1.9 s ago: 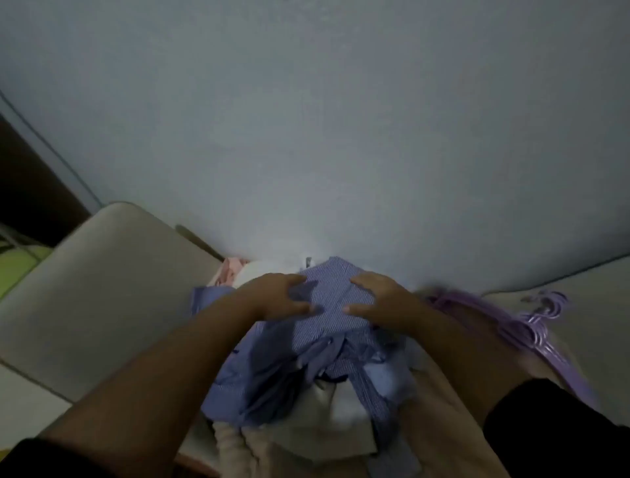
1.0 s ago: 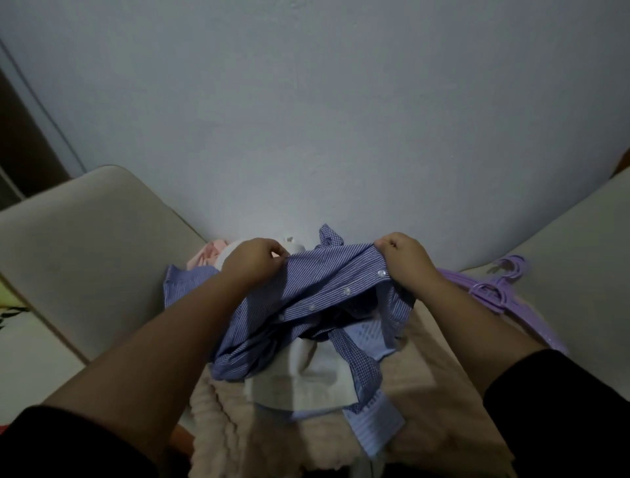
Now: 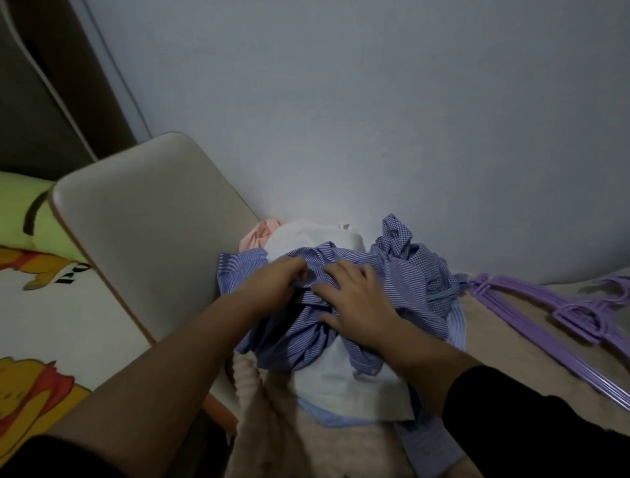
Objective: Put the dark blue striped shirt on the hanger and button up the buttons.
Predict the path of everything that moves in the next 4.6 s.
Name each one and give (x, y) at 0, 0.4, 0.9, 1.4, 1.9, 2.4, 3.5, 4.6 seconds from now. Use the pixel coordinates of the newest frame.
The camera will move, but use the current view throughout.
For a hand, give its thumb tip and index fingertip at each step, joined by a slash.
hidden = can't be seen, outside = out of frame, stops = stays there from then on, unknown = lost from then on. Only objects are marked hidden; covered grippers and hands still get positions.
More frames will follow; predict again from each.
dark blue striped shirt: (310, 310) (309, 312) (364, 292) (410, 322) (424, 368) (431, 321) (621, 298) hidden
left hand: (295, 288)/(301, 278) (298, 295)/(299, 287) (392, 233)/(367, 200) (413, 152)/(420, 136) (425, 77)/(428, 85) (428, 171)/(401, 192) (421, 63)/(400, 27) outside
right hand: (323, 326)/(321, 293) (310, 274)/(310, 270) (417, 134)/(411, 142) (518, 147)/(517, 111) (459, 121)/(465, 114) (562, 30)/outside outside unknown

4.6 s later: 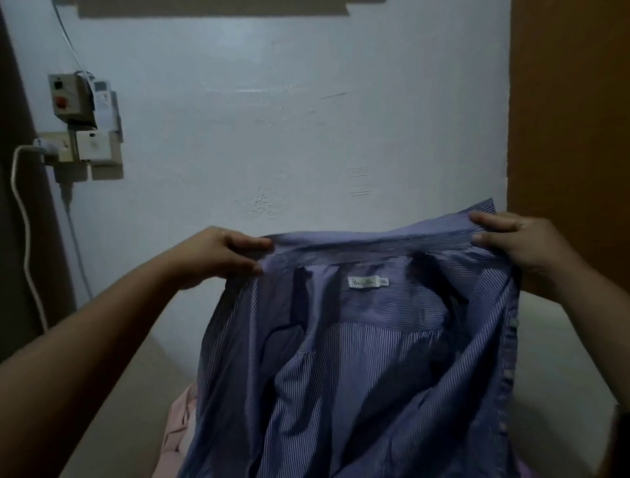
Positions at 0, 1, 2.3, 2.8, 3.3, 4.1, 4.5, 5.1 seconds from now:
dark blue striped shirt: (359, 370) (354, 457) outside outside outside outside outside outside
purple plastic hanger: hidden hidden (449, 422) (453, 425) (442, 398) (388, 445) (379, 441) (346, 427)
left hand: (259, 271)/(275, 244) (283, 391)/(293, 369) (364, 464)/(346, 435) (364, 463)/(346, 435) (352, 447)/(344, 430) (302, 417)/(298, 416) (328, 413)/(316, 397) (309, 384)/(314, 386)
right hand: (472, 235)/(469, 209) (421, 371)/(423, 355) (450, 476)/(467, 441) outside/(481, 447) (439, 425)/(475, 426) outside/(418, 438) outside/(400, 415) (359, 465)/(371, 409)

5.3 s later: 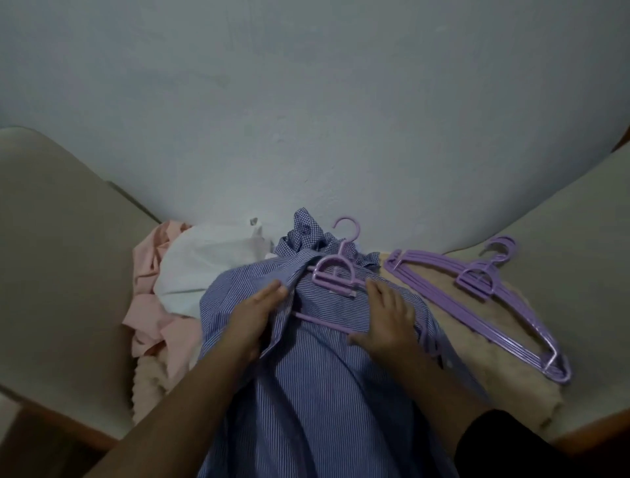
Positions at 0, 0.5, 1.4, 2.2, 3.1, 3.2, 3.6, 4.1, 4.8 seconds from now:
dark blue striped shirt: (315, 379) (320, 375) (330, 371) (318, 397) (313, 409) (314, 409) (322, 409) stops
purple plastic hanger: (335, 289) (335, 303) (326, 283) (332, 296) stops
left hand: (290, 290)/(287, 284) (331, 330)/(326, 270) (324, 315)/(309, 258) (293, 349)/(273, 324) (282, 387)/(277, 388) (291, 373)/(286, 376) (319, 367)/(320, 377) (318, 375)/(324, 381) (316, 367)/(316, 356)
right hand: (343, 331)/(370, 272) (385, 303)/(401, 282) (423, 289)/(417, 276) (353, 371)/(351, 354) (334, 388)/(328, 388) (331, 383)/(328, 381) (338, 365)/(333, 359) (340, 368)/(332, 361) (333, 370)/(328, 363)

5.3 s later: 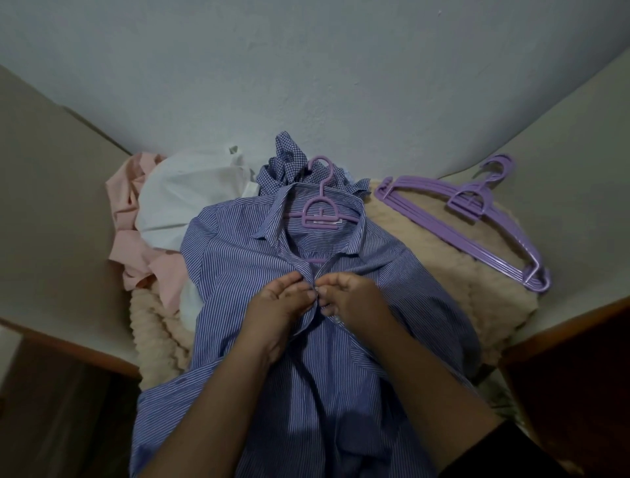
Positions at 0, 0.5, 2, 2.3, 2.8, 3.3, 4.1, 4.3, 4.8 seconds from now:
dark blue striped shirt: (315, 330) (315, 330) (307, 301) (301, 290) (280, 234) (283, 243) (297, 295) (303, 298) (300, 283)
purple plastic hanger: (320, 224) (320, 224) (320, 221) (317, 224) (288, 128) (285, 148) (290, 155) stops
left hand: (313, 296)/(303, 276) (317, 291)/(309, 278) (261, 226)/(259, 190) (258, 242)/(260, 202) (219, 121)/(218, 107) (220, 179)/(218, 154) (273, 313)/(260, 278) (287, 337)/(266, 297) (299, 281)/(279, 239)
right hand: (320, 290)/(313, 288) (314, 284)/(322, 277) (331, 221)/(334, 199) (317, 228)/(324, 193) (290, 131)/(296, 84) (295, 163)/(301, 128) (346, 289)/(348, 307) (345, 328)/(346, 338) (307, 271)/(307, 258)

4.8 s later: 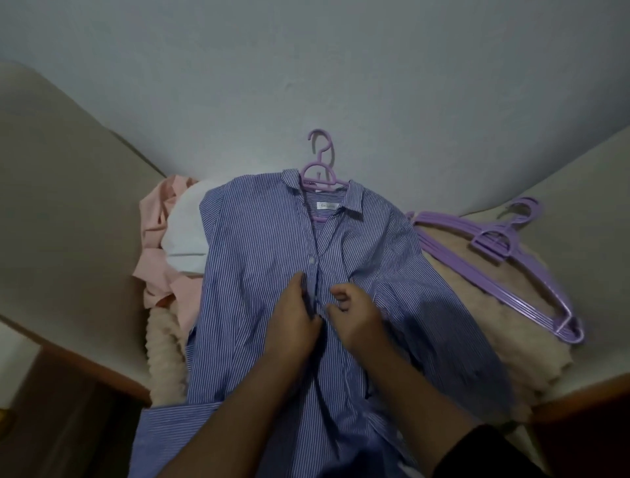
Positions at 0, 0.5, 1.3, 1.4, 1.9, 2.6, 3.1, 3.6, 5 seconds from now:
dark blue striped shirt: (320, 315) (316, 314) (319, 315) (318, 316) (318, 316) (318, 321) (315, 323) (317, 326) (320, 335)
left hand: (319, 313)/(302, 269) (305, 297)/(287, 277) (311, 297)/(292, 275) (308, 294)/(291, 274) (315, 303)/(297, 279) (312, 303)/(302, 290) (304, 355)/(300, 334) (305, 350)/(302, 335) (318, 347)/(304, 327)
right hand: (328, 303)/(329, 290) (322, 293)/(325, 299) (324, 296)/(325, 291) (324, 296)/(321, 292) (319, 295)/(314, 285) (324, 299)/(327, 300) (343, 338)/(335, 338) (329, 339)/(327, 328) (327, 342)/(323, 342)

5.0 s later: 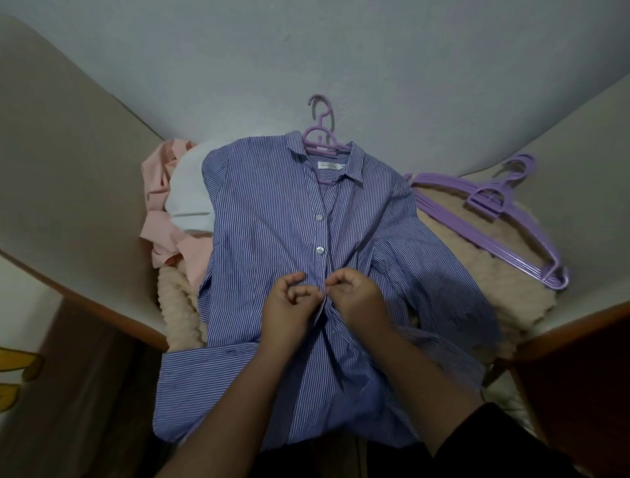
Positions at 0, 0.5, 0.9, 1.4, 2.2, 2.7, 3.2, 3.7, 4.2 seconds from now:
left hand: (321, 292)/(307, 274) (325, 294)/(312, 279) (319, 294)/(311, 284) (318, 270)/(310, 258) (322, 299)/(318, 274) (319, 299)/(311, 273) (321, 299)/(317, 277) (331, 302)/(322, 281) (336, 306)/(324, 284)
right hand: (329, 288)/(326, 285) (332, 286)/(336, 284) (331, 287)/(319, 286) (324, 246)/(321, 239) (335, 296)/(347, 272) (334, 289)/(346, 274) (340, 291)/(352, 282) (341, 297)/(330, 296) (341, 296)/(334, 294)

